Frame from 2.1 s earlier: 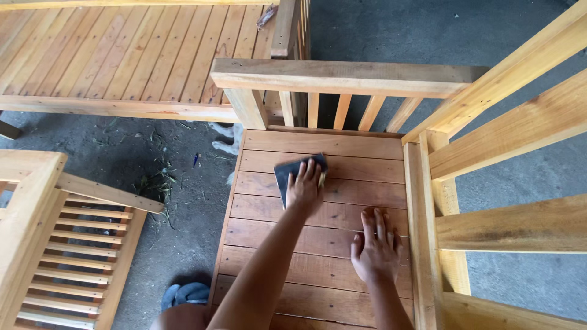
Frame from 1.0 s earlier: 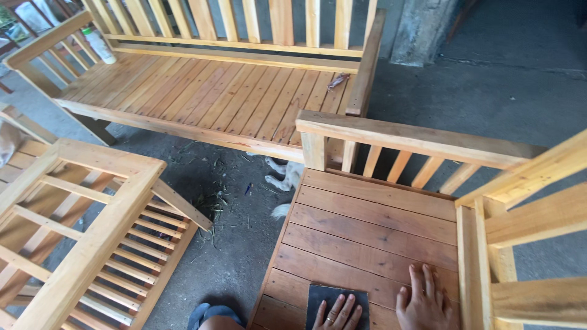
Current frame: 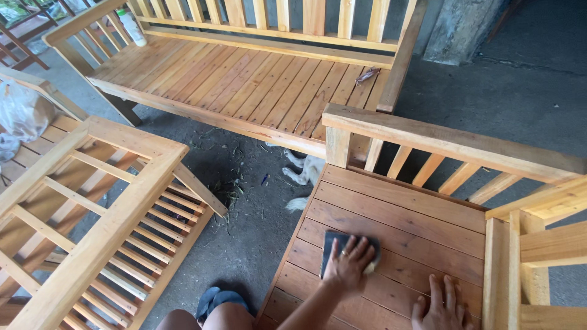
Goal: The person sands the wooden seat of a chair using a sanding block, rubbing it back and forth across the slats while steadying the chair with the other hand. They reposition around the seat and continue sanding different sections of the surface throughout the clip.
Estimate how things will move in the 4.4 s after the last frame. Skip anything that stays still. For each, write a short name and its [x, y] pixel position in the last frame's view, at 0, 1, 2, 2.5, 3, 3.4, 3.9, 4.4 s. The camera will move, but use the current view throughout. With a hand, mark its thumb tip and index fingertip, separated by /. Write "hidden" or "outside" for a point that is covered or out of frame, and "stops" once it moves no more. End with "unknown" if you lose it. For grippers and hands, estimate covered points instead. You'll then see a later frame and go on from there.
folded black sandpaper: [349, 254] [349, 233] [336, 214] [342, 288] [363, 264] [393, 298] [398, 280] [420, 245]
left hand: [367, 275]/[374, 246] [361, 253]/[356, 221] [357, 228]/[357, 206] [362, 317]/[366, 286] [385, 289]/[388, 261] [411, 327]/[422, 303] [416, 313]/[425, 286] [442, 270]/[444, 249]
right hand: [420, 294]/[434, 268] [420, 308]/[433, 284] [420, 315]/[434, 288] [418, 312]/[432, 287] [416, 306]/[429, 283] outside/[453, 314] outside/[449, 310] outside/[447, 313]

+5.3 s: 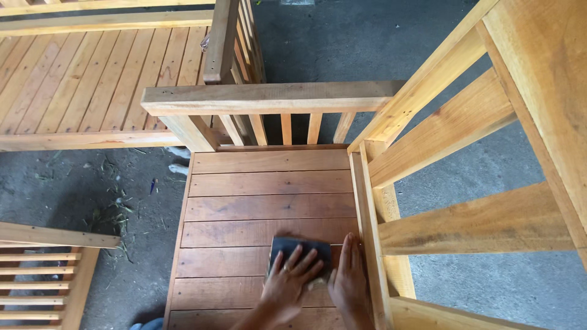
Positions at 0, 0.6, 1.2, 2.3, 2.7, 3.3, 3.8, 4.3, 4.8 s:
folded black sandpaper: [300, 260] [315, 232] [187, 222] [272, 167] [261, 166] [242, 174] [317, 172] [296, 168] [286, 164]
left hand: [315, 284]/[322, 258] [333, 256]/[338, 227] [215, 222]/[204, 200] [256, 156]/[257, 173] [287, 171]/[264, 151] [270, 175]/[250, 151] [341, 178]/[344, 161] [318, 169]/[315, 150] [305, 174]/[303, 156]
right hand: [337, 268]/[350, 237] [338, 262]/[348, 234] [335, 237]/[355, 219] [333, 241]/[350, 221] [333, 240]/[350, 220] [331, 243]/[349, 222] [330, 244]/[349, 223] stops

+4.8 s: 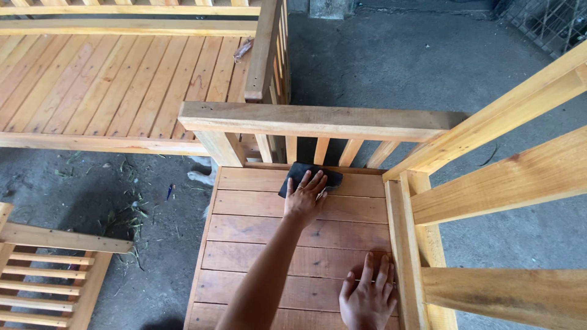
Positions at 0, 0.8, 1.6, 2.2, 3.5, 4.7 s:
folded black sandpaper: [309, 182] [265, 246] [255, 206] [219, 234] [247, 253] [258, 289]
left hand: [328, 194]/[327, 175] [289, 268]/[286, 242] [283, 217]/[276, 189] [254, 253]/[243, 215] [275, 262]/[271, 234] [269, 316]/[280, 282]
right hand: [351, 274]/[371, 253] [352, 247]/[370, 230] [344, 296]/[358, 269] [353, 295]/[370, 271] [359, 295]/[379, 272] [336, 297]/[358, 275]

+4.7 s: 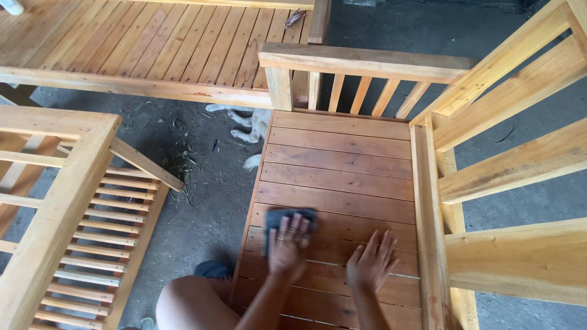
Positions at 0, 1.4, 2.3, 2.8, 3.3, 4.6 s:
folded black sandpaper: [290, 231] [313, 251] [337, 215] [311, 241] [322, 243] [388, 244]
left hand: [299, 254]/[310, 228] [340, 256]/[335, 229] [342, 228]/[342, 207] [272, 220]/[254, 205] [265, 235]/[251, 218] [338, 249]/[329, 222]
right hand: [360, 241]/[380, 223] [343, 253]/[357, 226] [323, 232]/[357, 205] [294, 261]/[297, 226] [316, 255]/[318, 233] [388, 265]/[392, 238]

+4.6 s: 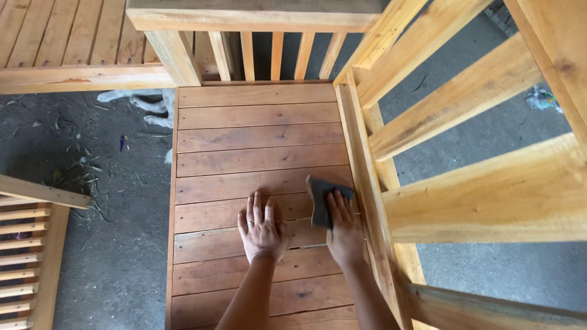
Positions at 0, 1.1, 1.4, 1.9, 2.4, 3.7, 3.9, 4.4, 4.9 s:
folded black sandpaper: [329, 203] [284, 183] [282, 181] [326, 191] [334, 216] [337, 260] [329, 175] [337, 244] [334, 244]
left hand: [283, 221]/[269, 196] [284, 214]/[278, 203] [283, 216]/[281, 210] [291, 213]/[274, 187] [287, 217]/[270, 191] stops
right hand: [333, 223]/[331, 197] [296, 217]/[295, 173] [283, 216]/[287, 179] [338, 217]/[333, 188] [328, 230]/[340, 200] [333, 271]/[346, 243] [326, 187]/[335, 164] [327, 256]/[344, 233] [322, 259]/[340, 232]

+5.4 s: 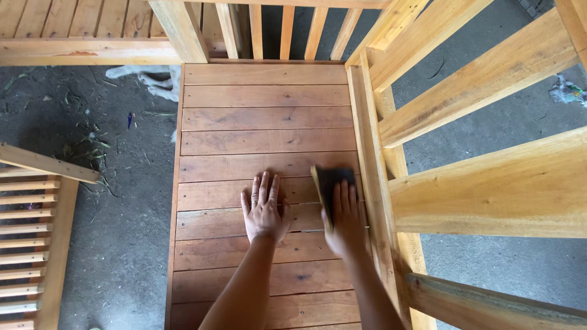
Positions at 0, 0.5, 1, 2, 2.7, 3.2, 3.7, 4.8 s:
folded black sandpaper: [334, 192] [327, 177] [329, 184] [338, 135] [342, 163] [342, 155] [325, 173] [303, 255]
left hand: [285, 202]/[274, 174] [286, 205]/[275, 176] [288, 205]/[277, 176] [289, 206]/[278, 177] [289, 209]/[278, 180] [289, 206]/[278, 177] [288, 199]/[280, 175] [262, 218]/[249, 191]
right hand: [323, 209]/[340, 186] [317, 191]/[334, 167] [321, 190]/[335, 167] [324, 148]/[344, 127] [327, 175]/[346, 152] [328, 173]/[346, 152] [313, 187]/[333, 163] [291, 270]/[310, 236]

